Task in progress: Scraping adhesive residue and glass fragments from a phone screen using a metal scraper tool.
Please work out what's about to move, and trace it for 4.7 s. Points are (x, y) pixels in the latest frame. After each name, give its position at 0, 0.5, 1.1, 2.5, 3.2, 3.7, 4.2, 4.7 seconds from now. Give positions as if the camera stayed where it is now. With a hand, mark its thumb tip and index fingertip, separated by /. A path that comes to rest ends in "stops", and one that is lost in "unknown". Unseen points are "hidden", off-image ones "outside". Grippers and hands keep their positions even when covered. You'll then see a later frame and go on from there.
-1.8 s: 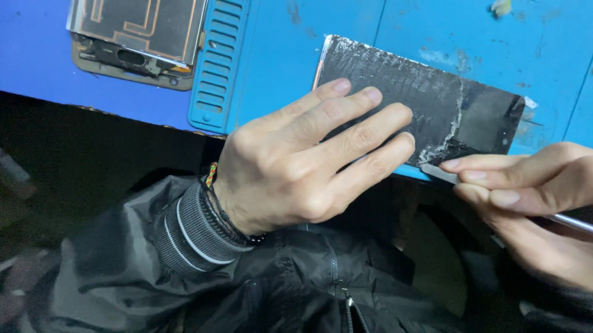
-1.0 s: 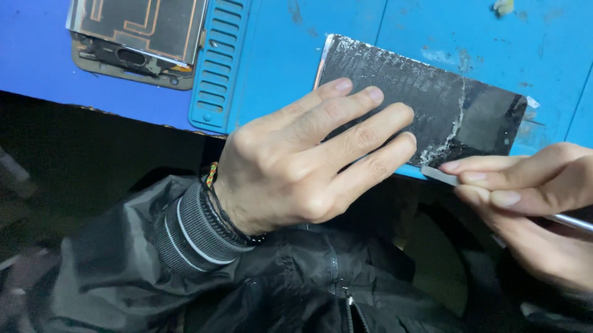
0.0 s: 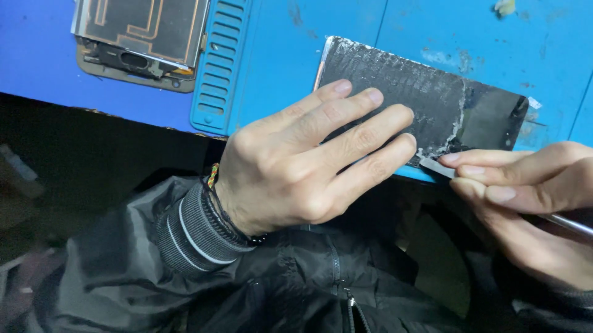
metal scraper tool: (515, 202) (518, 205) (516, 206) (550, 179) outside (542, 205) (515, 194) (508, 199)
left hand: (387, 141)/(409, 132) (391, 142)/(414, 133) (389, 141)/(412, 132) (394, 140)/(413, 133) (371, 153)/(414, 134) (381, 156)/(404, 136) (379, 139)/(382, 140) (379, 131)/(380, 137)
right hand: (467, 181)/(475, 201) (473, 190)/(481, 207) (464, 190)/(477, 201) (524, 167)/(517, 159) (554, 167)/outside (472, 191)/(525, 183) (477, 184)/(496, 183) (475, 187)/(494, 191)

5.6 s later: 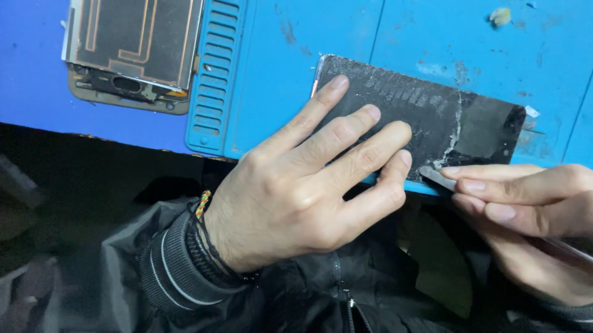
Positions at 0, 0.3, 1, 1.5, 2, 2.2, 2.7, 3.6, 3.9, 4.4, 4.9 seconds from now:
metal scraper tool: (515, 222) (517, 221) (521, 222) (520, 224) (525, 229) (520, 220) (519, 216) (519, 211) (517, 214) (524, 215) (547, 187)
left hand: (392, 160)/(392, 161) (391, 159)/(394, 157) (397, 168)/(404, 154) (401, 161)/(405, 153) (400, 162)/(404, 157) (391, 160)/(403, 155) (373, 163)/(395, 157) (382, 174)/(387, 168) (384, 177)/(390, 169) (379, 181)/(406, 150) (382, 187)/(414, 157)
right hand: (469, 202)/(474, 220) (470, 199)/(472, 210) (474, 206)/(489, 225) (471, 202)/(475, 219) (481, 203)/(483, 214) (466, 198)/(485, 222) (475, 196)/(482, 214) (464, 191)/(472, 207) (465, 199)/(473, 211) (471, 193)/(480, 215) (482, 173)/(536, 177)

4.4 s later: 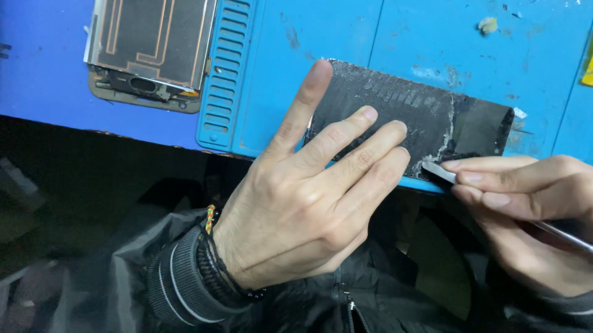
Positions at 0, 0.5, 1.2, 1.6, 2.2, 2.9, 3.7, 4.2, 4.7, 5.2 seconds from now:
metal scraper tool: (517, 213) (537, 185) (548, 197) (549, 194) (537, 207) (525, 204) (516, 211) (518, 209) (520, 209) (523, 209)
left hand: (376, 180)/(402, 150) (379, 186)/(409, 157) (342, 46)/outside (423, 206)/(450, 182) (386, 183)/(440, 169) (405, 176)/(435, 161) (421, 178)/(439, 161) (408, 177)/(432, 163) (406, 181)/(432, 162) (399, 183)/(432, 165)
right hand: (466, 193)/(475, 214) (476, 173)/(527, 176) (476, 179)/(526, 195) (479, 181)/(525, 189) (493, 198)/(489, 201) (485, 192)/(485, 196) (473, 198)/(475, 200) (474, 195)/(495, 205) (481, 195)/(495, 209) (485, 197)/(494, 209)

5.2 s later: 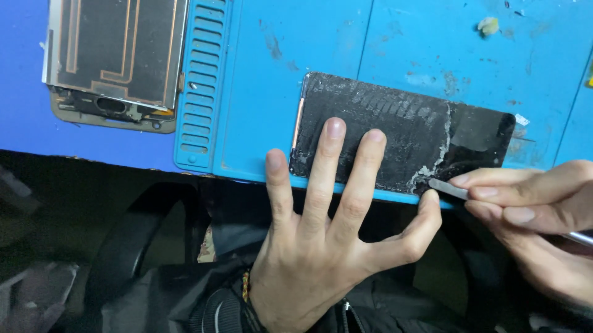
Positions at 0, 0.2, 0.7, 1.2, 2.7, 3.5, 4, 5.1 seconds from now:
left hand: (398, 197)/(432, 188) (394, 200)/(431, 189) (400, 202)/(438, 187) (396, 203)/(438, 189) (402, 203)/(434, 186) (391, 206)/(431, 189) (382, 205)/(429, 190) (403, 207)/(430, 189)
right hand: (484, 206)/(492, 217) (466, 211)/(463, 214) (469, 206)/(470, 214) (463, 205)/(466, 214) (478, 203)/(488, 211) (483, 203)/(482, 208) (476, 214)/(504, 224) (482, 205)/(477, 207)

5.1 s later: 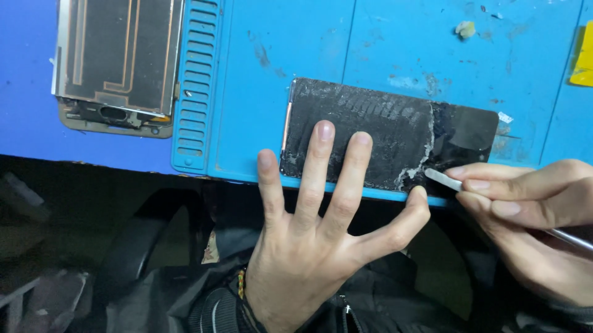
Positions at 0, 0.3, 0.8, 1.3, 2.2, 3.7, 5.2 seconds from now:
metal scraper tool: (519, 216) (522, 216) (522, 216) (520, 213) (514, 217) (516, 219) (506, 219)
left hand: (398, 204)/(421, 184) (399, 206)/(425, 187) (382, 202)/(419, 187) (378, 202)/(421, 186) (385, 201)/(424, 187) (381, 203)/(420, 186) (379, 203)/(418, 187)
right hand: (476, 201)/(472, 202) (479, 223)/(469, 206) (475, 215)/(464, 199) (474, 207)/(501, 202) (467, 198)/(474, 213) (469, 199)/(466, 203) (458, 202)/(498, 212)

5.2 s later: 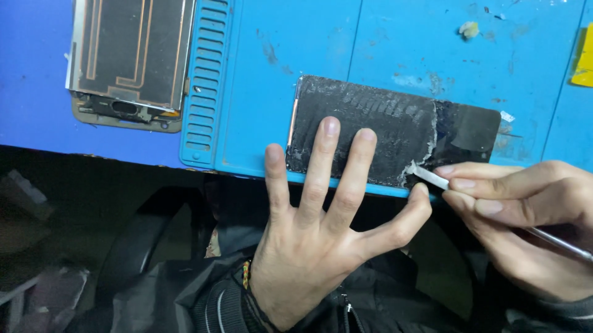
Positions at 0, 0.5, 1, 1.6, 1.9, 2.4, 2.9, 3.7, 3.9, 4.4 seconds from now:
metal scraper tool: (510, 219) (514, 224) (517, 220) (518, 220) (520, 222) (523, 216) (570, 179) (536, 196) (530, 201) (518, 196)
left hand: (383, 201)/(422, 184) (379, 200)/(423, 184) (382, 198)/(424, 184) (382, 201)/(424, 184) (380, 203)/(424, 188) (385, 201)/(426, 185) (357, 200)/(429, 198) (368, 192)/(440, 188) (363, 190)/(426, 180) (371, 185)/(423, 184)
right hand: (462, 202)/(502, 212) (459, 206)/(470, 216) (462, 199)/(475, 216) (462, 202)/(467, 207) (468, 206)/(501, 212) (464, 199)/(476, 204) (563, 168)/(545, 158) (480, 181)/(497, 195) (491, 190)/(522, 186) (487, 187)/(515, 186)

